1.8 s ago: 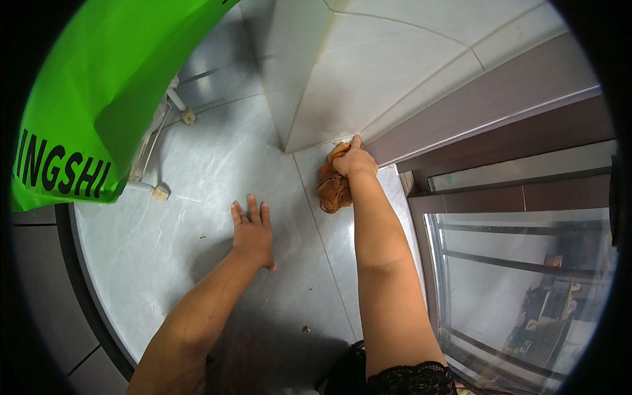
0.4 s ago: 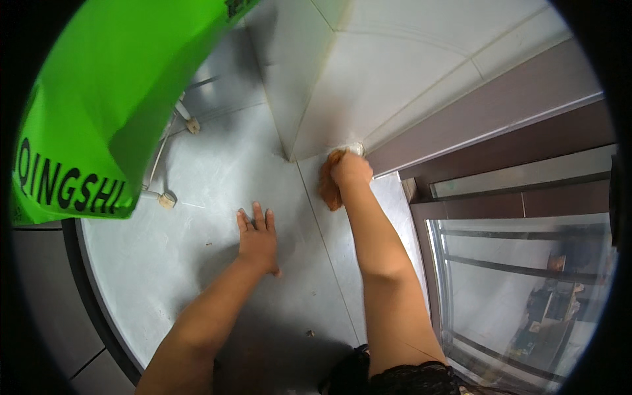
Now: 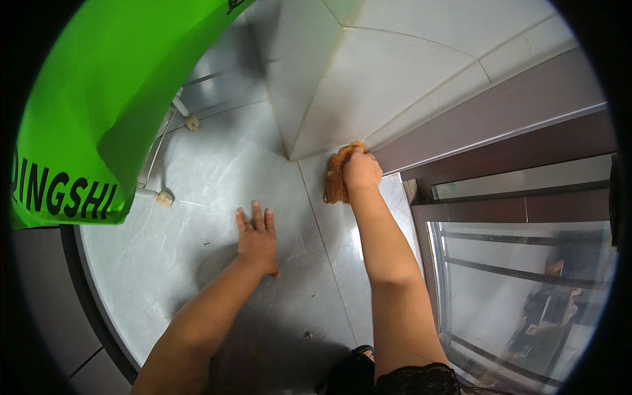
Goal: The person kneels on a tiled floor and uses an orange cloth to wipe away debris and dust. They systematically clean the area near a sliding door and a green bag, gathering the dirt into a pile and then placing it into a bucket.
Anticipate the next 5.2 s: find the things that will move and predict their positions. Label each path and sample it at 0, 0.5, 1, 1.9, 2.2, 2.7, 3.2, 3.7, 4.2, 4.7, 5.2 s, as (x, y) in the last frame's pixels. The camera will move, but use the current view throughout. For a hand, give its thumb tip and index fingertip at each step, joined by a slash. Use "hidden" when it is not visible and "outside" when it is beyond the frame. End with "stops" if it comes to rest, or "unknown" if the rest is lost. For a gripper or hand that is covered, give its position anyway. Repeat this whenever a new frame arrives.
orange cloth: (339, 174) (333, 175) (336, 180) (373, 210) (364, 217) (363, 224) (362, 204) (339, 204) (342, 197) stops
right hand: (352, 160)/(359, 152) (342, 159)/(360, 148) (338, 174)/(347, 161) (382, 204)/(394, 175) (373, 209)/(382, 178) (372, 212)/(372, 194) (368, 194)/(373, 184) (346, 195)/(349, 170) (350, 188)/(351, 172) (347, 193)/(356, 165) (350, 198)/(359, 171)

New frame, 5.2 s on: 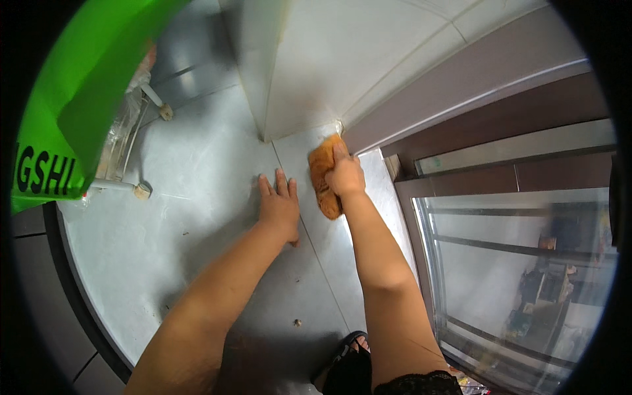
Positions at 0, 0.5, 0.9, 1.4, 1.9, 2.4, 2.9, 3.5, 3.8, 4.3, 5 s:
orange cloth: (325, 175) (327, 180) (336, 192) (365, 187) (367, 181) (375, 197) (370, 175) (379, 173) (375, 179) (421, 140) (386, 167)
brown-framed sliding glass door: (513, 279) (513, 279) (513, 279) (513, 279) (517, 276) (516, 298) (520, 308) (518, 315) stops
right hand: (330, 179)/(339, 151) (331, 183)/(342, 152) (338, 189)/(348, 162) (378, 184)/(389, 171) (379, 173)/(391, 161) (388, 192)/(397, 184) (378, 173)/(391, 158) (379, 163)/(384, 156) (376, 176)/(374, 165) (425, 146)/(448, 141) (374, 166)/(391, 156)

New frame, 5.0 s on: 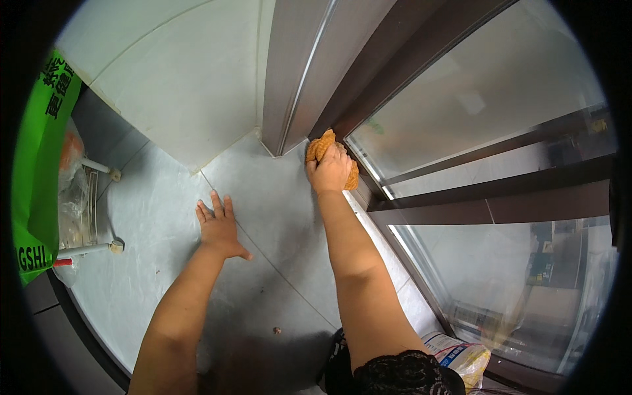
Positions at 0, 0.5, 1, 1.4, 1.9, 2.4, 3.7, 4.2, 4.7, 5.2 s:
orange cloth: (329, 157) (322, 190) (338, 215) (341, 178) (356, 179) (353, 188) (320, 245) (323, 168) (320, 181) (325, 195)
right hand: (316, 160)/(330, 144) (326, 184)/(339, 163) (339, 231)/(344, 208) (334, 202)/(339, 176) (351, 192)/(360, 171) (347, 202)/(351, 178) (319, 258)/(320, 238) (315, 185)/(316, 163) (316, 188)/(319, 168) (324, 199)/(320, 179)

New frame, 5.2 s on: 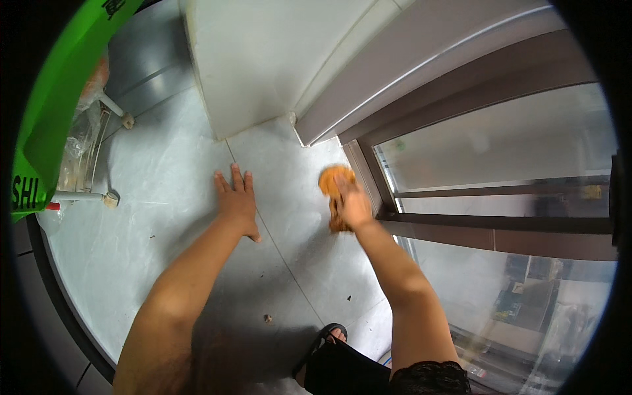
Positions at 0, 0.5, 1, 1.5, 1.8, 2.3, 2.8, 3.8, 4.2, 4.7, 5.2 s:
orange cloth: (339, 194) (333, 176) (334, 174) (351, 225) (360, 244) (362, 235) (352, 267) (333, 167) (313, 209) (325, 200) (308, 199)
right hand: (337, 197)/(338, 177) (331, 174)/(334, 156) (336, 178)/(338, 159) (361, 226)/(360, 208) (365, 248)/(367, 228) (367, 235)/(369, 220) (358, 271)/(356, 250) (335, 159)/(341, 143) (321, 204)/(296, 196) (329, 192)/(329, 174) (303, 209)/(311, 190)

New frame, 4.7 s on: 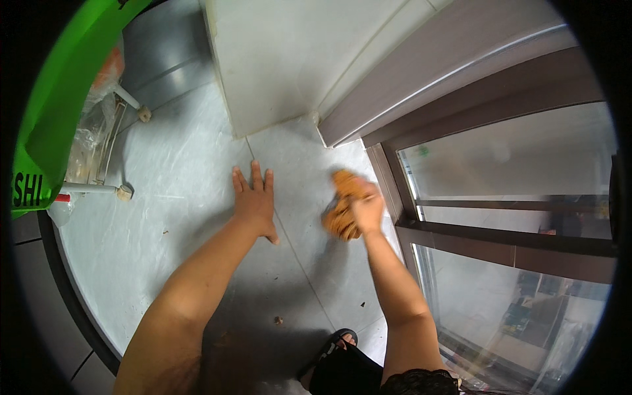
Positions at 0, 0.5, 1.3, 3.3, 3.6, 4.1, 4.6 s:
orange cloth: (346, 204) (329, 202) (277, 262) (325, 277) (361, 255) (322, 246) (319, 244)
brown-framed sliding glass door: (512, 319) (512, 319) (512, 319) (520, 341) (525, 313) (531, 281) (527, 248)
right hand: (350, 196)/(351, 178) (323, 213)/(332, 193) (288, 270)/(270, 262) (448, 239)/(437, 248) (441, 217)/(432, 231) (432, 179)/(426, 191) (427, 147)/(417, 159)

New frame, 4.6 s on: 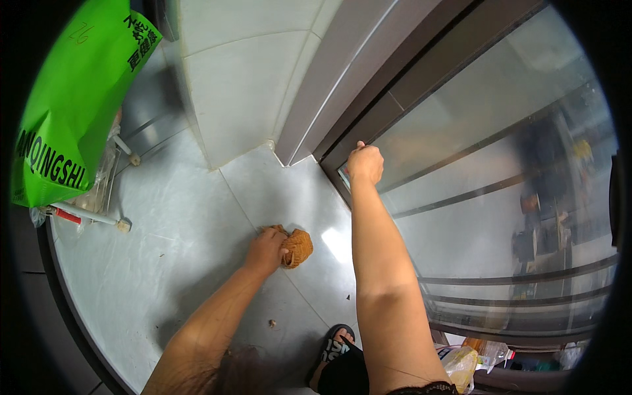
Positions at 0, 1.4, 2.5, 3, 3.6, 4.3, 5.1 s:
orange cloth: (293, 247) (349, 168) (319, 181) (363, 257) (364, 233) (342, 227) (352, 300)
brown-framed sliding glass door: (474, 191) (484, 214) stops
left hand: (286, 250)/(284, 238) (283, 266)/(272, 248) (299, 272)/(293, 257) (316, 273)/(312, 257) (310, 279)/(306, 258) (291, 285)/(290, 255) (294, 288)/(290, 253)
right hand: (361, 143)/(358, 155) (339, 179)/(338, 170) (320, 190)/(316, 174) (371, 268)/(367, 253) (362, 240)/(359, 230) (353, 240)/(349, 233) (358, 313)/(370, 297)

